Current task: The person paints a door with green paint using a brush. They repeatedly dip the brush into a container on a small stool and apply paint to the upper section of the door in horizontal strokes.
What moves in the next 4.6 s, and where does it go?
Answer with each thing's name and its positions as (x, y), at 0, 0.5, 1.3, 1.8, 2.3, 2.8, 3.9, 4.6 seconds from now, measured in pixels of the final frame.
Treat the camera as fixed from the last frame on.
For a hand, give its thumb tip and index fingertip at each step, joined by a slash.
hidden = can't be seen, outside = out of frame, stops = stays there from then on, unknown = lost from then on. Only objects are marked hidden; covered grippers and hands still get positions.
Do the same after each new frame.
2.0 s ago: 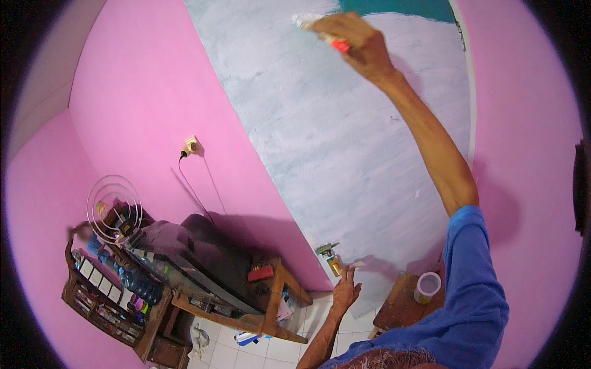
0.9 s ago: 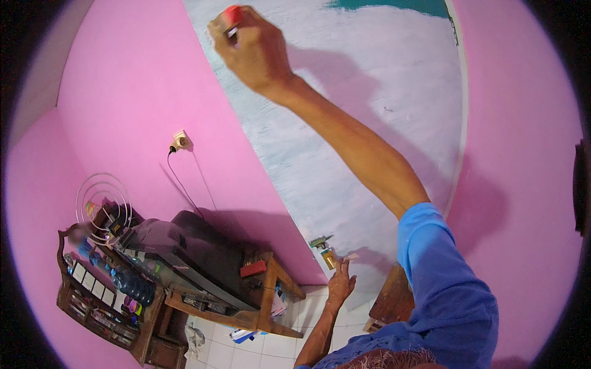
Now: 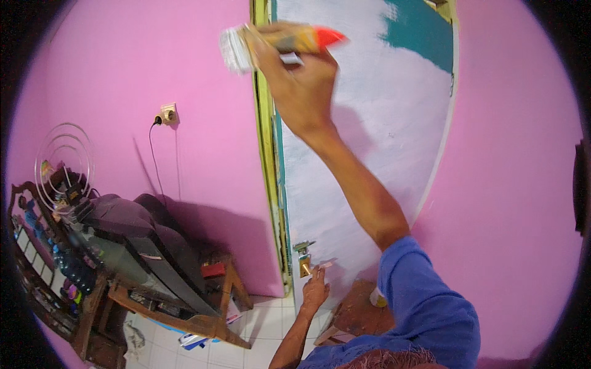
paintbrush with red-tipped wooden handle: (277, 42) (370, 302) (361, 368) (379, 366) (384, 352) (409, 329) (389, 286) (386, 288)
teal door partly painted pale grey: (360, 143) (367, 135) (364, 167) (350, 215) (341, 230) (338, 233) (334, 243) (333, 244)
left hand: (328, 286)/(322, 268) (332, 286)/(328, 269) (321, 276)/(322, 262) (317, 271)/(321, 262) (318, 271)/(320, 263) (315, 268)/(317, 262) (318, 269)/(315, 266) (318, 271)/(315, 267)
right hand: (252, 46)/(261, 39) (376, 294)/(369, 292) outside outside/(381, 367) (392, 356)/(389, 353) (419, 330)/(414, 328) (387, 287)/(391, 286) (383, 288)/(388, 288)

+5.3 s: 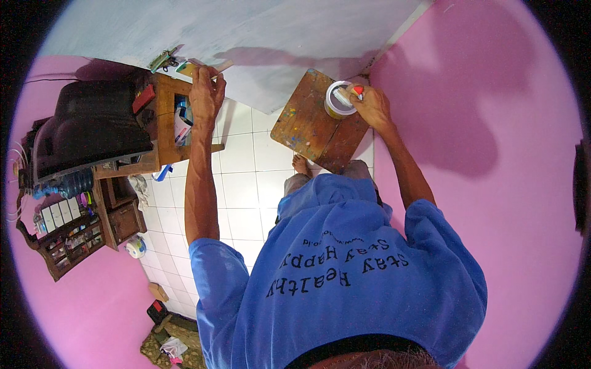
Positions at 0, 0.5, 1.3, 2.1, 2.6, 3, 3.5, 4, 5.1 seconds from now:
paintbrush with red-tipped wooden handle: (350, 94) (350, 96) (369, 104) hidden hidden hidden hidden hidden hidden
right hand: (350, 99)/(352, 90) (346, 98)/(351, 93) (383, 107)/(375, 107) unknown

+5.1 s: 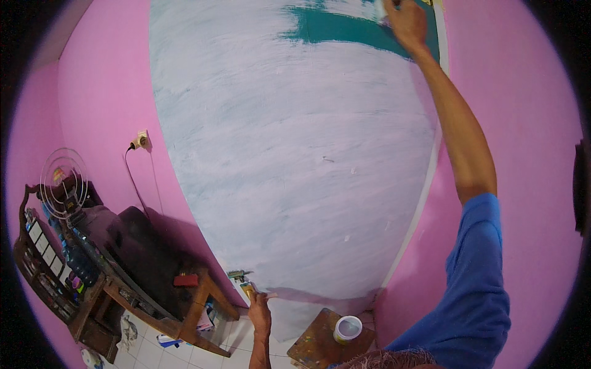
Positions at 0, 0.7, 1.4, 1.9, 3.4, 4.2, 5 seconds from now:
paintbrush with red-tipped wooden handle: (384, 7) (364, 9) (279, 12) (344, 14) (362, 32) hidden hidden
right hand: outside/(394, 5) outside/(382, 4) outside (338, 2)/(342, 1) (359, 29)/(365, 34) (322, 8)/(323, 4) outside

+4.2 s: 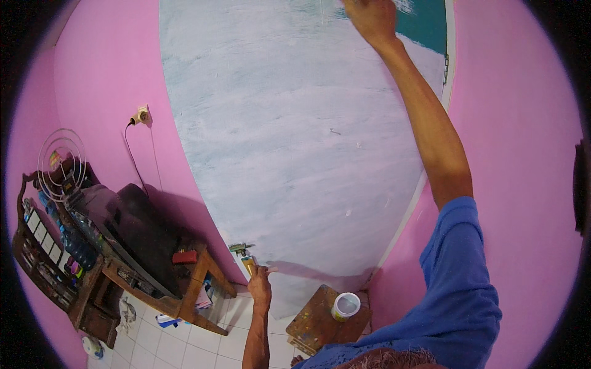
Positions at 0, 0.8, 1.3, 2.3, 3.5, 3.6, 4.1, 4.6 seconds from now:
paintbrush with red-tipped wooden handle: hidden hidden outside hidden (363, 13) (384, 21) (335, 6) hidden
teal door partly painted pale grey: (303, 131) (307, 130) (303, 130) (304, 129) (294, 132) (291, 134) (284, 133) (284, 133)
right hand: outside outside outside outside (368, 8)/(369, 17) (392, 15)/(394, 22) outside (407, 13)/(409, 17)

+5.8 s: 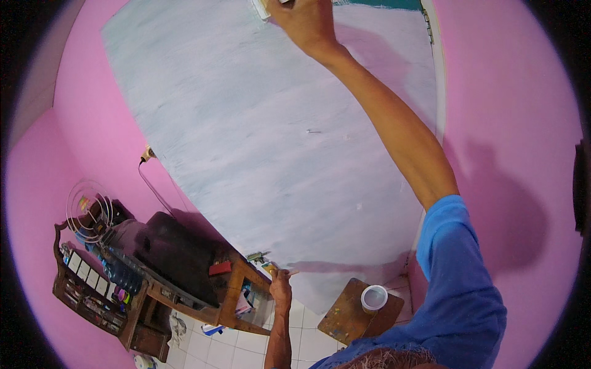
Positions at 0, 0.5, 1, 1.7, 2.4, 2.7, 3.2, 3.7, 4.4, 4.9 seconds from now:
paintbrush with red-tipped wooden handle: (265, 7) hidden hidden hidden hidden hidden (374, 8) (350, 8) (278, 11) (383, 8)

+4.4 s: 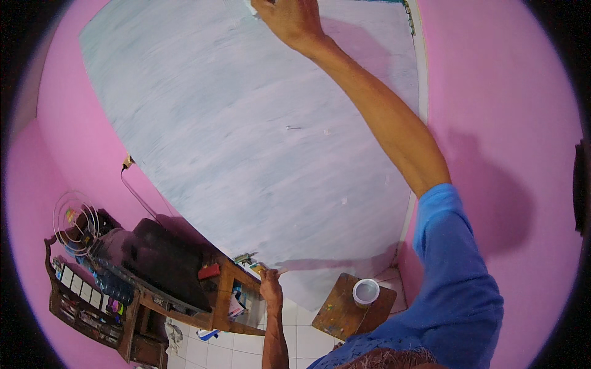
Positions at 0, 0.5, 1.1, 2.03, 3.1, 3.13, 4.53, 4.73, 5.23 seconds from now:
paintbrush with red-tipped wooden handle: (252, 6) outside (242, 7) (383, 268) (370, 286) (371, 286) (373, 284) (373, 288) (373, 291)
teal door partly painted pale grey: (266, 129) (265, 130) (262, 132) (298, 232) (297, 244) stops
right hand: outside outside outside (382, 265)/(382, 263) (366, 288)/(373, 287) (366, 288)/(374, 287) (374, 287)/(374, 282) (376, 292)/(373, 286) (378, 294)/(372, 291)

